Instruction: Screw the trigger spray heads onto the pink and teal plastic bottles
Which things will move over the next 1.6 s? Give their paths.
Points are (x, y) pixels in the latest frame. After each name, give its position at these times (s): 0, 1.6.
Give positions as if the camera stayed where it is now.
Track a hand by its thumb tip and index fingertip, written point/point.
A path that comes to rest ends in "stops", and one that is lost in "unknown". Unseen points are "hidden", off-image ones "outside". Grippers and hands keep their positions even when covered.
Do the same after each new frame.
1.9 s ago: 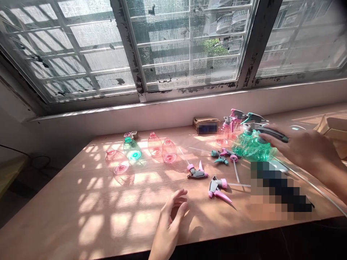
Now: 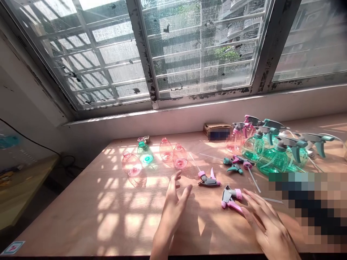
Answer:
translucent pink plastic bottle: (180, 157) (192, 203)
pink and grey trigger spray head: (230, 196) (302, 194)
left hand: (187, 183)/(181, 173) (195, 216)/(179, 191)
right hand: (243, 213)/(237, 198) (309, 214)/(279, 181)

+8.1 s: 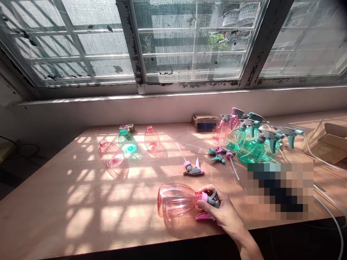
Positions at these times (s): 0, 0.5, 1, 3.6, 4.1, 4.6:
translucent pink plastic bottle: (178, 200) (178, 199) (178, 197) (179, 190) stops
right hand: (197, 200)/(199, 196) (197, 199)/(198, 196) (198, 199)/(200, 195) (199, 193)/(199, 193) (199, 194)/(200, 193) (199, 196)/(199, 194)

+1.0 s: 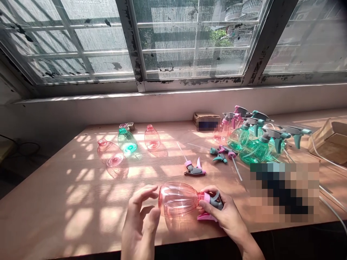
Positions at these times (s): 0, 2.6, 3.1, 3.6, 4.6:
translucent pink plastic bottle: (179, 199) (180, 192) (180, 192) (181, 194) (181, 191)

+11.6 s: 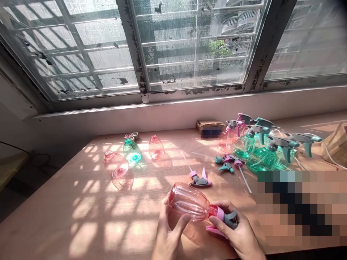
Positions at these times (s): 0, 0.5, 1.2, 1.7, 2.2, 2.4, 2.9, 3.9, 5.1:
left hand: (185, 211)/(174, 189) (185, 211)/(174, 189) (186, 213)/(176, 189) (186, 213)/(174, 189) (191, 216)/(174, 189) (188, 213)/(174, 190) (187, 214)/(175, 190) (190, 215)/(174, 190) (183, 212)/(170, 191)

